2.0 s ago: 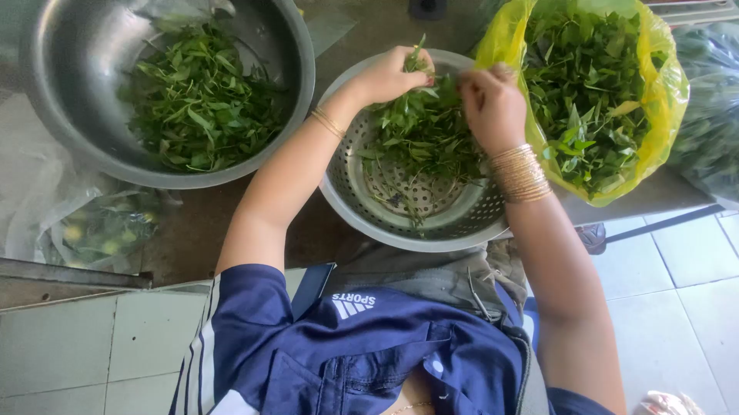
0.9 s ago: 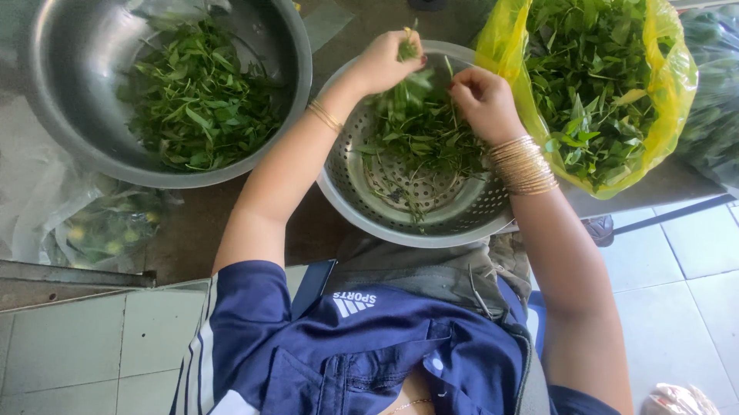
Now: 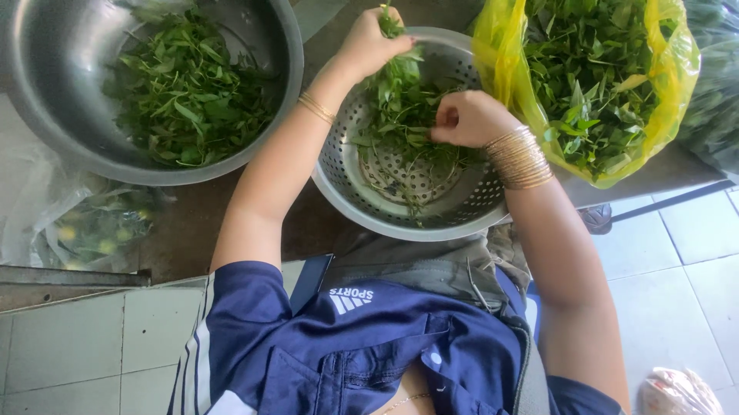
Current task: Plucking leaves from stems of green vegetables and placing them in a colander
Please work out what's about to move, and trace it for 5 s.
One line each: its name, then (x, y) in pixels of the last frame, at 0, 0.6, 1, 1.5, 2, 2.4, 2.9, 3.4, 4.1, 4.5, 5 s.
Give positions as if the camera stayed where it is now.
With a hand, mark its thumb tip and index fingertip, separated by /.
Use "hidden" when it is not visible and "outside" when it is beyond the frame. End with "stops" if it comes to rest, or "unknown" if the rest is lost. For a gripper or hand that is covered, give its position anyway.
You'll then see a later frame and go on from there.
bunch of green leafy sprigs: (396, 60) (410, 94) (401, 72) (411, 95) (402, 105) (405, 83) (390, 52) (419, 99) (401, 75) (399, 79) (401, 57)
left hand: (414, 39)/(395, 43) (439, 101)/(442, 83) (427, 51)/(423, 55) (440, 95)/(435, 83) (419, 103)/(415, 93) (426, 73)/(425, 74) (399, 27)/(401, 30) (441, 101)/(445, 76) (413, 56)/(418, 50) (425, 65)/(424, 56) (415, 28)/(411, 38)
right hand: (433, 134)/(439, 128) (432, 101)/(437, 102) (445, 156)/(439, 147) (440, 96)/(439, 96) (455, 87)/(444, 85) (456, 84)/(449, 72) (456, 83)/(451, 84) (457, 81)/(451, 79) (473, 72)/(465, 72) (483, 63)/(478, 59) (469, 69)/(466, 67)

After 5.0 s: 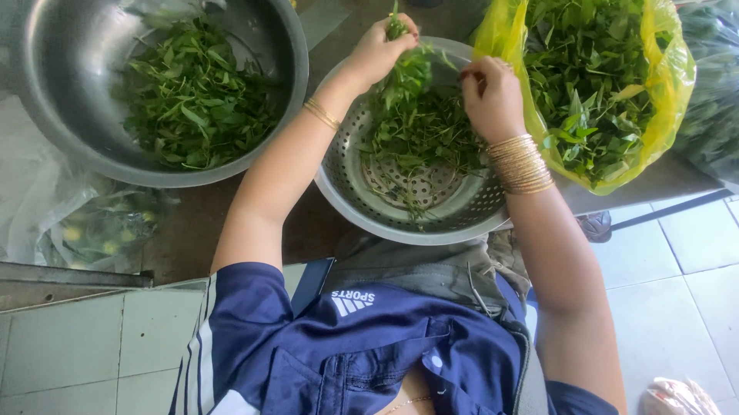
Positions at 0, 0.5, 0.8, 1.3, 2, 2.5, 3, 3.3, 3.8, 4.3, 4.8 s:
bunch of green leafy sprigs: (403, 65) (397, 61) (385, 111) (393, 105) (397, 78) (396, 103) (403, 97) (405, 86) (413, 104) (422, 115) (425, 117)
left hand: (417, 37)/(413, 46) (408, 30)/(413, 33) (403, 119)/(404, 77) (408, 95)/(397, 88) (408, 59)/(421, 56) (421, 98)/(425, 100) (426, 84)/(418, 85) (419, 65)/(423, 67) (435, 92)/(445, 77) (426, 106)/(441, 93) (429, 114)/(443, 91)
right hand: (470, 77)/(466, 75) (436, 131)/(436, 151) (443, 121)/(441, 134) (448, 121)/(428, 101) (438, 129)/(434, 133) (454, 95)/(452, 93) (455, 93)/(452, 92) (456, 90)/(450, 90) (453, 96)/(447, 97) (456, 101)/(453, 110) (457, 100)/(449, 97)

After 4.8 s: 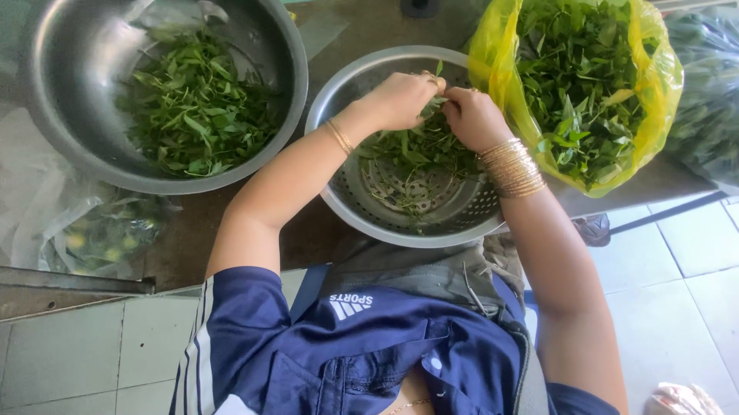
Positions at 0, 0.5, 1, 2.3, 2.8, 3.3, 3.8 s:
bunch of green leafy sprigs: (418, 122) (419, 114) (395, 84) (401, 101) (400, 101) (388, 69) (399, 108)
left hand: (422, 119)/(435, 96) (430, 100)/(434, 95) (409, 67)/(414, 71) (418, 82)/(425, 81) (431, 86)/(432, 92) (400, 41)/(390, 55) (425, 95)/(414, 100)
right hand: (449, 106)/(441, 103) (451, 94)/(449, 102) (478, 76)/(473, 79) (444, 91)/(447, 95) (458, 85)/(458, 83) (457, 85)/(457, 83) (463, 80)/(464, 79)

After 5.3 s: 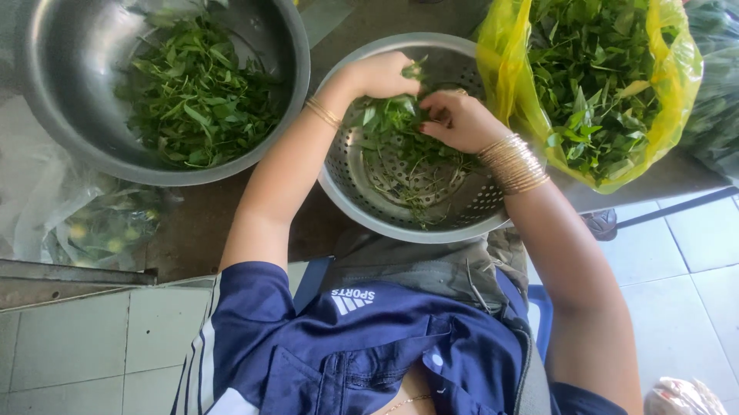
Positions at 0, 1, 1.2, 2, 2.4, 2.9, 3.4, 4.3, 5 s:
bunch of green leafy sprigs: (395, 101) (404, 90) (404, 92) (401, 97) (412, 106) (405, 83) (421, 104) (381, 71) (397, 96)
left hand: (418, 90)/(399, 82) (428, 71)/(425, 73) (430, 73)/(426, 76) (408, 76)/(415, 93) (432, 98)/(438, 84) (422, 55)/(425, 68) (443, 96)/(443, 98) (393, 52)/(402, 47) (426, 83)/(419, 58)
right hand: (423, 128)/(421, 108) (464, 70)/(457, 66) (448, 86)/(445, 81) (447, 97)/(443, 99) (448, 99)/(448, 107) (441, 99)/(436, 103) (447, 78)/(440, 83) (456, 99)/(444, 96) (435, 130)/(427, 132)

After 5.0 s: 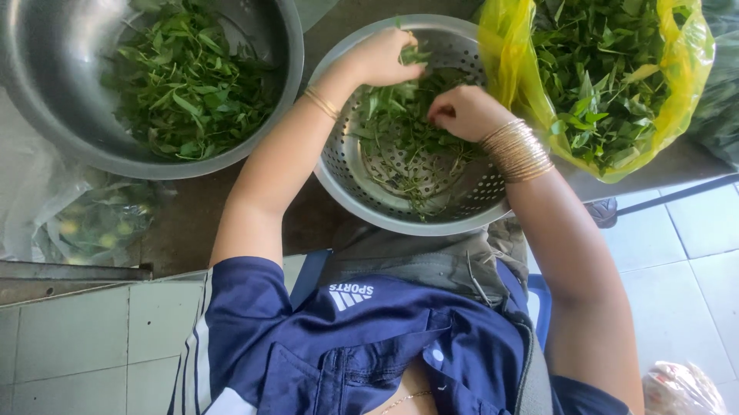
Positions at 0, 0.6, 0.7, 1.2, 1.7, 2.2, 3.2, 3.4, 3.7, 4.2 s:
bunch of green leafy sprigs: (396, 83) (393, 77) (389, 82) (402, 87) (398, 70) (399, 87) (407, 85) (410, 76) (404, 56) (401, 63)
left hand: (427, 69)/(419, 42) (422, 60)/(416, 58) (428, 71)/(415, 67) (427, 77)/(430, 75) (413, 56)/(423, 48) (424, 83)/(421, 79) (439, 74)/(434, 73) (444, 56)/(439, 60) (422, 26)/(421, 33) (416, 40)/(420, 40)
right hand: (436, 119)/(428, 121) (446, 99)/(441, 98) (449, 91)/(447, 89) (441, 78)/(431, 77) (455, 89)/(442, 93) (436, 113)/(436, 114) (450, 72)/(445, 76) (453, 59)/(448, 66) (447, 87)/(441, 103) (464, 104)/(443, 87)

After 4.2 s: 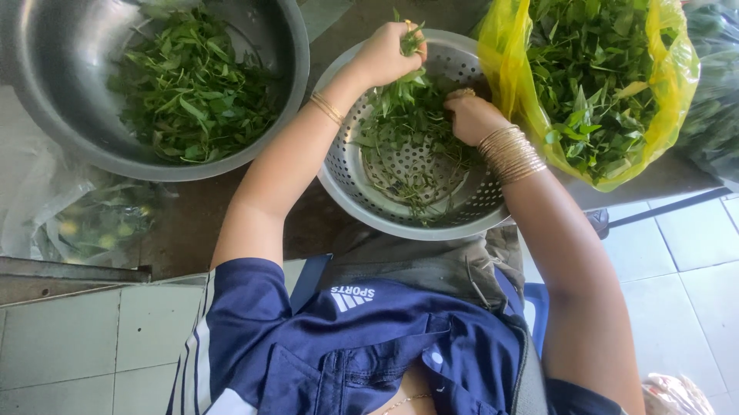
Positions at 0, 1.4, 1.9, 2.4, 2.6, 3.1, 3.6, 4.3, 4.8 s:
bunch of green leafy sprigs: (404, 78) hidden hidden (141, 78) stops
small green leafy sprig: hidden hidden hidden hidden hidden hidden (431, 85) (439, 84) (426, 58)
right hand: (463, 119)/(442, 102) (435, 137)/(441, 135) (471, 147)/(482, 153) (480, 85)/(464, 90) (469, 80)/(456, 82) (463, 108)/(450, 89) (466, 90)/(451, 86) (430, 99)/(440, 101) (452, 119)/(424, 124)

